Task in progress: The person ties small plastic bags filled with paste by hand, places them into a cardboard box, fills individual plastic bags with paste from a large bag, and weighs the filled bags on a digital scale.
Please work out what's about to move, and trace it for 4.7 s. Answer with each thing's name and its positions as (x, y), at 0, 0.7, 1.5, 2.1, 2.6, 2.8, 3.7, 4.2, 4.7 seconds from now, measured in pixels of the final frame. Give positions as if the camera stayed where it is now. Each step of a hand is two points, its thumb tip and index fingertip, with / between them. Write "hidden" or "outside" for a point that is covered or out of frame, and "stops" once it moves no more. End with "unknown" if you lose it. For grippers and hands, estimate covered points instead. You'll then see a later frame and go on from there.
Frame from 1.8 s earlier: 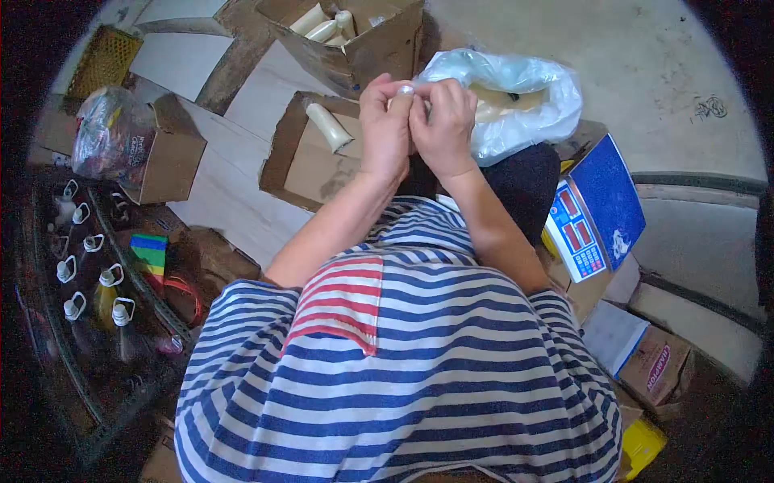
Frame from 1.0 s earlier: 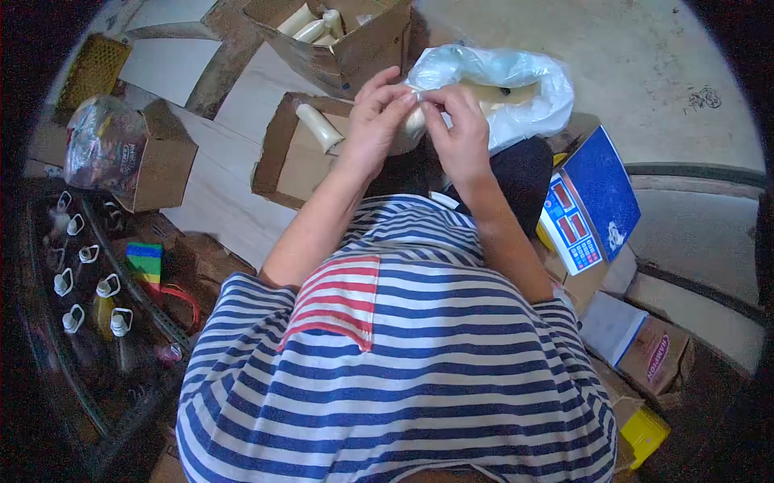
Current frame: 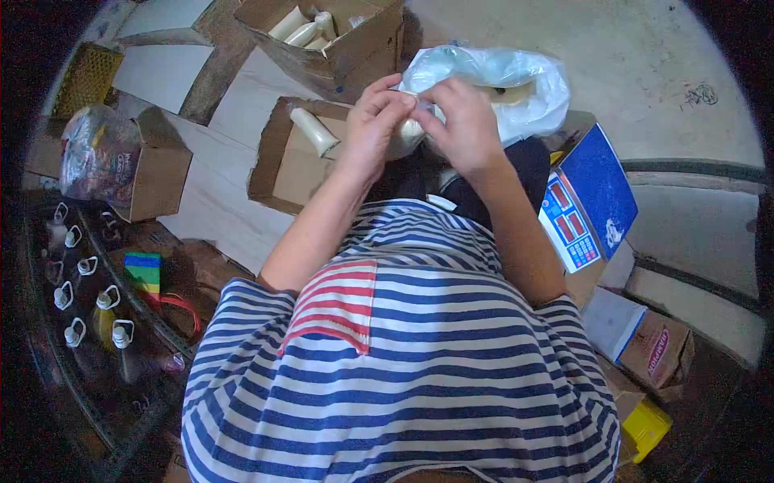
small plastic bag of cream-colored paste: (406, 135) (405, 136) (395, 124) (373, 58) outside outside (334, 12) (327, 16) (329, 21)
left hand: (407, 100)/(414, 102) (409, 103)/(413, 106) (408, 125)/(405, 117) (397, 88)/(372, 49) outside outside/(304, 9) (315, 13)/(330, 15) (318, 8)/(322, 13) outside
right hand: (417, 114)/(425, 97) (412, 126)/(418, 131) (407, 96)/(416, 124) (363, 17)/(367, 33) (448, 83)/(446, 91) (445, 71)/(444, 79) (436, 76)/(435, 84) (434, 82)/(434, 89) (429, 79)/(429, 85)

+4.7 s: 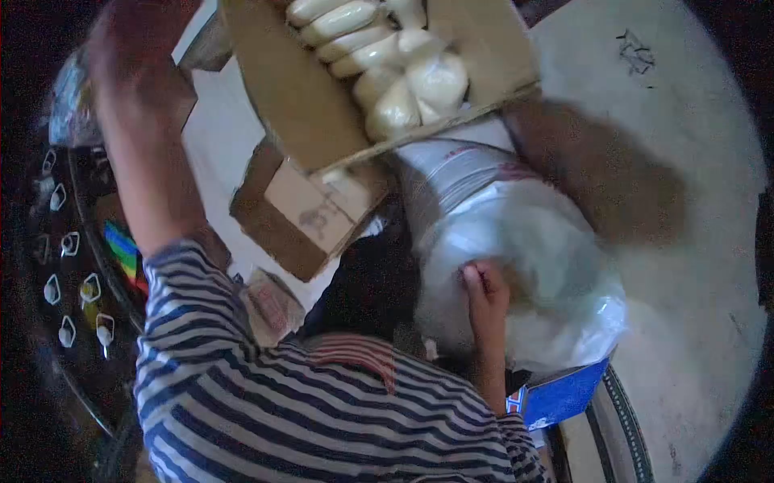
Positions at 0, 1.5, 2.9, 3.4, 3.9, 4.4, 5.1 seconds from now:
small plastic bag of cream-colored paste: (331, 176) hidden (263, 201) outside outside (346, 470) (375, 414)
left hand: outside (293, 113)/(297, 108) (230, 192)/(238, 183) (176, 423)/(185, 425) outside (361, 465)/(338, 458) (376, 439)/(380, 414)
right hand: (466, 272)/(462, 273) (461, 288)/(460, 282) (477, 333)/(473, 328) (279, 482)/outside outside outside outside

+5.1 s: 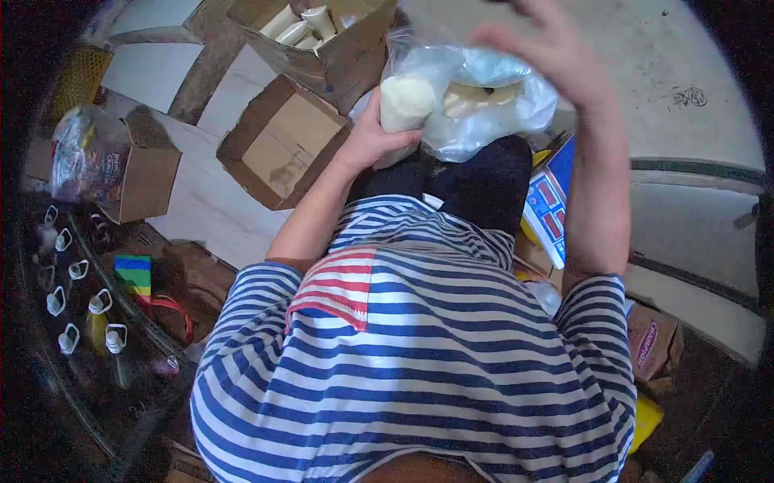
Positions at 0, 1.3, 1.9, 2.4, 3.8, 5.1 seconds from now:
small plastic bag of cream-colored paste: (405, 109) (404, 132) (400, 133) (388, 130) (409, 79) (398, 135)
left hand: (422, 134)/(404, 87) (433, 95)/(437, 91) (390, 90)/(394, 99) (388, 101)/(386, 104) (430, 126)/(389, 68) (425, 105)/(432, 105)
right hand: (489, 18)/(497, 4) (387, 64)/(389, 54) (388, 159)/(410, 100) (363, 159)/(389, 115) outside (423, 61)/(420, 60)

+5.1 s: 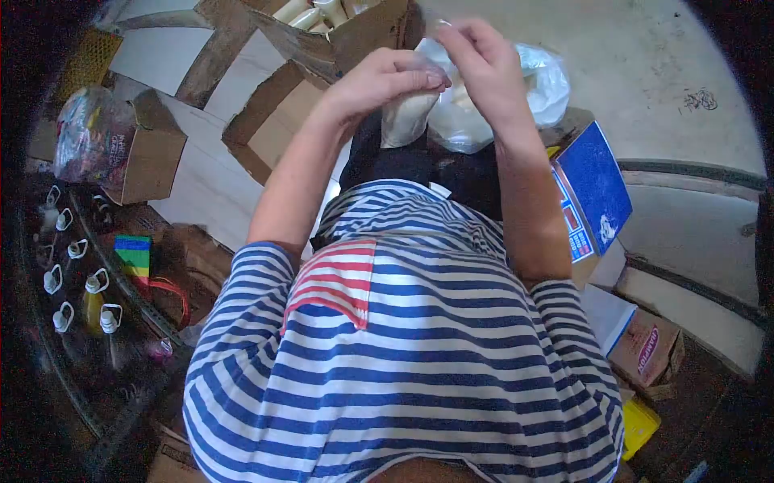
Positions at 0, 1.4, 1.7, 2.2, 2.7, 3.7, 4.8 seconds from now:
left hand: (436, 84)/(444, 84) (434, 102)/(430, 91) (440, 106)/(438, 90) (431, 100)/(435, 94) (423, 94)/(425, 90) (422, 98)/(432, 99) (416, 90)/(428, 97)
right hand: (436, 38)/(433, 38) (460, 58)/(459, 28) (420, 76)/(421, 62) (419, 66)/(415, 60) (456, 71)/(449, 75) (455, 66)/(450, 61) (471, 61)/(464, 61)

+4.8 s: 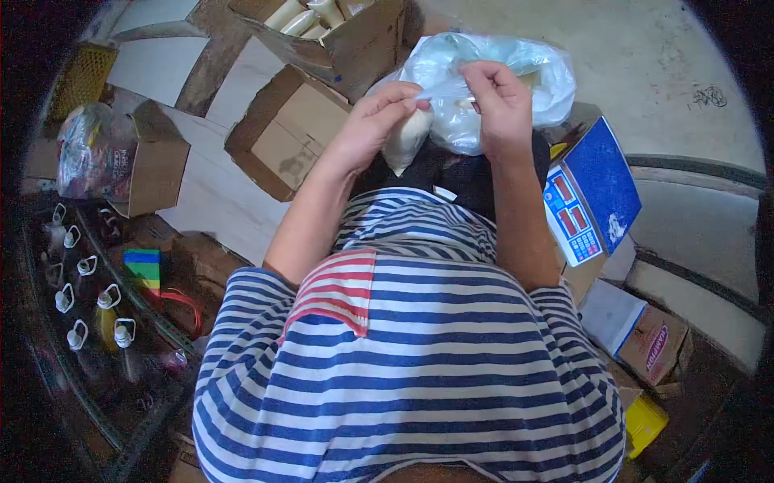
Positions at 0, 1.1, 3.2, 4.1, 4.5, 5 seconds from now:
small plastic bag of cream-colored paste: (408, 136) (399, 106) (510, 174) (415, 133) (432, 144) (441, 153)
left hand: (413, 102)/(425, 108) (313, 50)/(328, 45) (492, 69)/(506, 54) (412, 104)/(420, 101) (430, 105)/(442, 102) (454, 118)/(455, 114)
right hand: (469, 69)/(462, 69) (459, 176)/(472, 98) (518, 71)/(509, 46) (421, 124)/(428, 110) (440, 126)/(447, 117) (461, 127)/(469, 120)

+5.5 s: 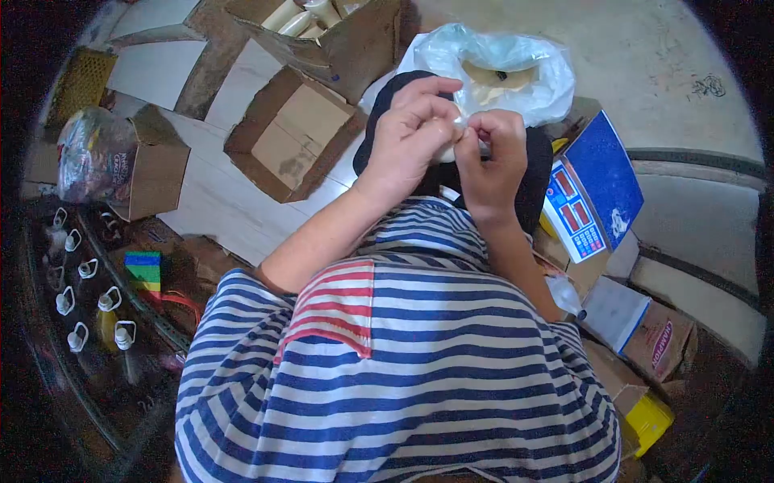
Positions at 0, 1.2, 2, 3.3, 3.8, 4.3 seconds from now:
small plastic bag of cream-colored paste: (446, 144) (425, 118) (414, 117) (380, 88) outside outside
left hand: (448, 127)/(453, 126) (427, 98)/(427, 102) (412, 89)/(415, 82) (426, 131)/(390, 68) outside outside
right hand: (465, 130)/(474, 123) (441, 115)/(450, 98) (424, 96)/(427, 120) (360, 28)/(379, 61) (453, 75)/(453, 88) (459, 74)/(460, 86)

